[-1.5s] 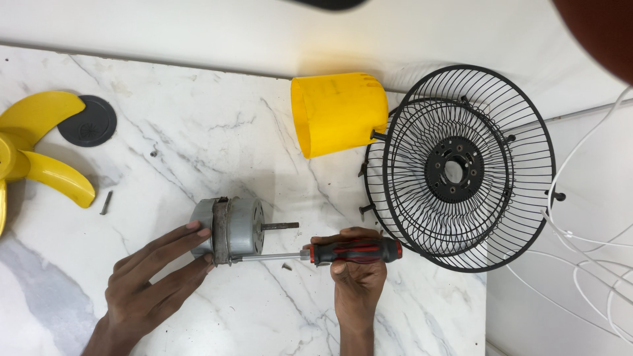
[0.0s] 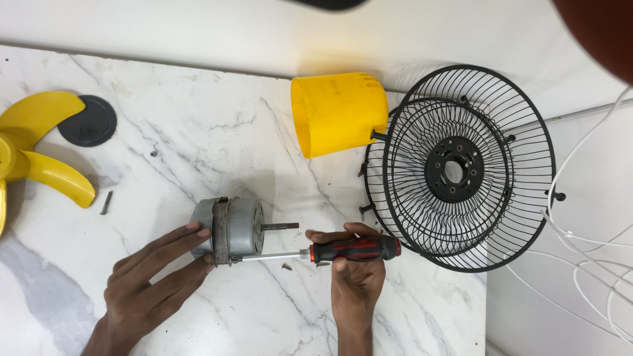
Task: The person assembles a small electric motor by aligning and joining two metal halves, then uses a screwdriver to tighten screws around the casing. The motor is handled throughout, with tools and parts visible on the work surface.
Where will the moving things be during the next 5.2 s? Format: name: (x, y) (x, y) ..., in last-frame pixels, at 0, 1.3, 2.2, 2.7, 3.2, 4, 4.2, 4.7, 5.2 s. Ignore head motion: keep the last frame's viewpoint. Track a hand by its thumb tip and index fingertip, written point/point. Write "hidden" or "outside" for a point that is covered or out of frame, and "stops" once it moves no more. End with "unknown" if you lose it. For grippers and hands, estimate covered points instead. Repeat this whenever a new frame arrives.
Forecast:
right hand: (337, 256)/(345, 225) (342, 246)/(345, 227) (343, 251)/(344, 227) (348, 251)/(354, 246) (383, 248)/(376, 229) (357, 258)/(372, 243) (364, 251)/(371, 242) (366, 263)/(376, 242) (363, 267)/(373, 246)

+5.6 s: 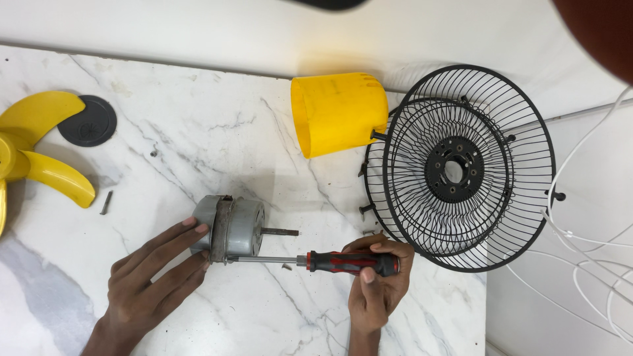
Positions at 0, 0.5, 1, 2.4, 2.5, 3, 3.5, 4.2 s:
right hand: (365, 268)/(376, 248) (374, 242)/(369, 240) (363, 255)/(372, 242) (380, 264)/(370, 248) (377, 254)/(366, 244) (371, 248)/(371, 233) (376, 267)/(375, 245) (376, 245)/(369, 242)

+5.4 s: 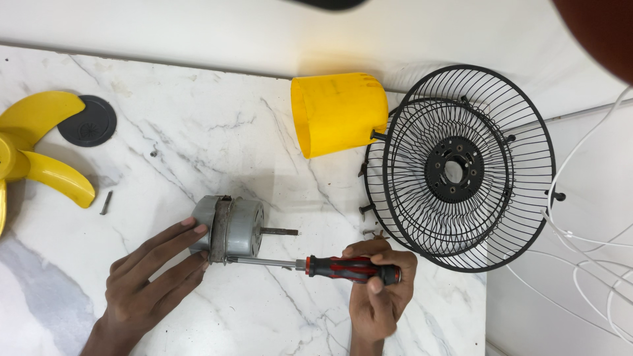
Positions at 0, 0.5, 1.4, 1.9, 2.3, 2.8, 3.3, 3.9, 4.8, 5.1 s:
right hand: (377, 276)/(377, 256) (371, 262)/(376, 244) (389, 264)/(374, 252) (365, 250)/(370, 241) (360, 247)/(373, 236) (352, 254)/(365, 240) (352, 255)/(366, 238) (355, 265)/(370, 246) (354, 262)/(372, 242) (351, 257)/(372, 232)

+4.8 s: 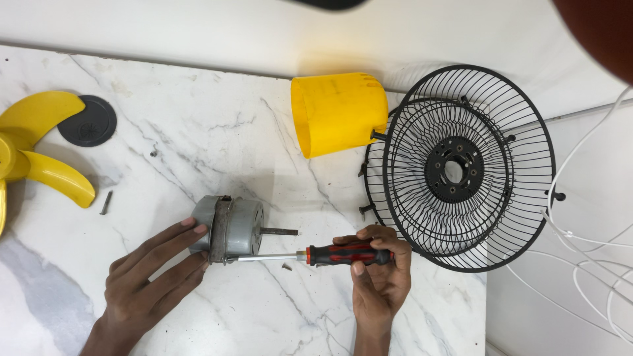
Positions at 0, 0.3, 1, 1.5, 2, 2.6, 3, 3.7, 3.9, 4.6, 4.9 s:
right hand: (354, 262)/(372, 242) (351, 257)/(372, 232) (350, 264)/(371, 237) (351, 256)/(369, 234) (372, 242)/(366, 238) (367, 267)/(370, 249) (373, 260)/(371, 243) (368, 246)/(369, 238) (361, 252)/(371, 235) (368, 264)/(373, 248) (362, 252)/(370, 241)

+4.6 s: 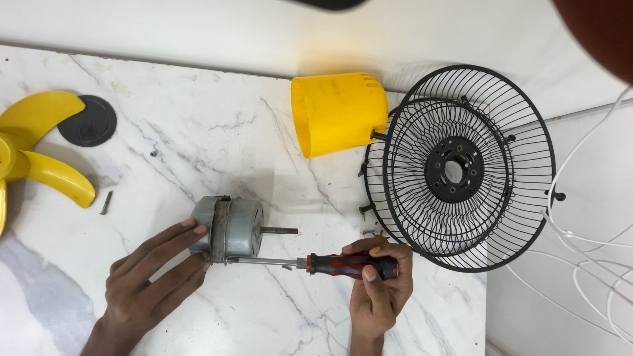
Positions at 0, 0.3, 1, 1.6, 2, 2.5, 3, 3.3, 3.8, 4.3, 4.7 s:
right hand: (368, 264)/(374, 249) (362, 252)/(370, 241) (364, 270)/(372, 252) (373, 262)/(373, 246) (385, 277)/(366, 255) (360, 269)/(376, 238) (368, 271)/(372, 253) (371, 268)/(375, 249) (367, 268)/(375, 247) (376, 266)/(374, 249) (368, 266)/(374, 249)

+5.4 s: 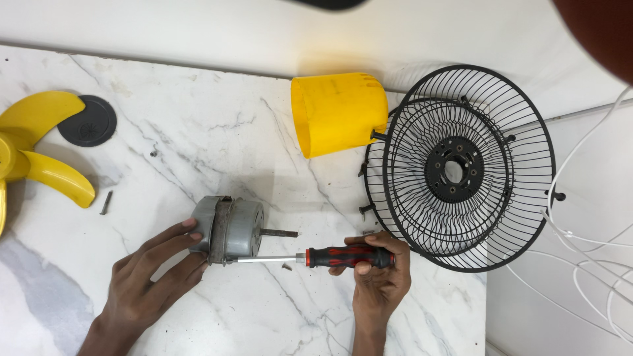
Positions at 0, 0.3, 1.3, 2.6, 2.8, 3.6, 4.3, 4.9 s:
right hand: (361, 257)/(369, 236) (359, 275)/(373, 252) (351, 252)/(372, 232) (352, 260)/(372, 232) (352, 257)/(371, 233) (353, 261)/(372, 237) (355, 259)/(376, 230) (359, 266)/(379, 228)

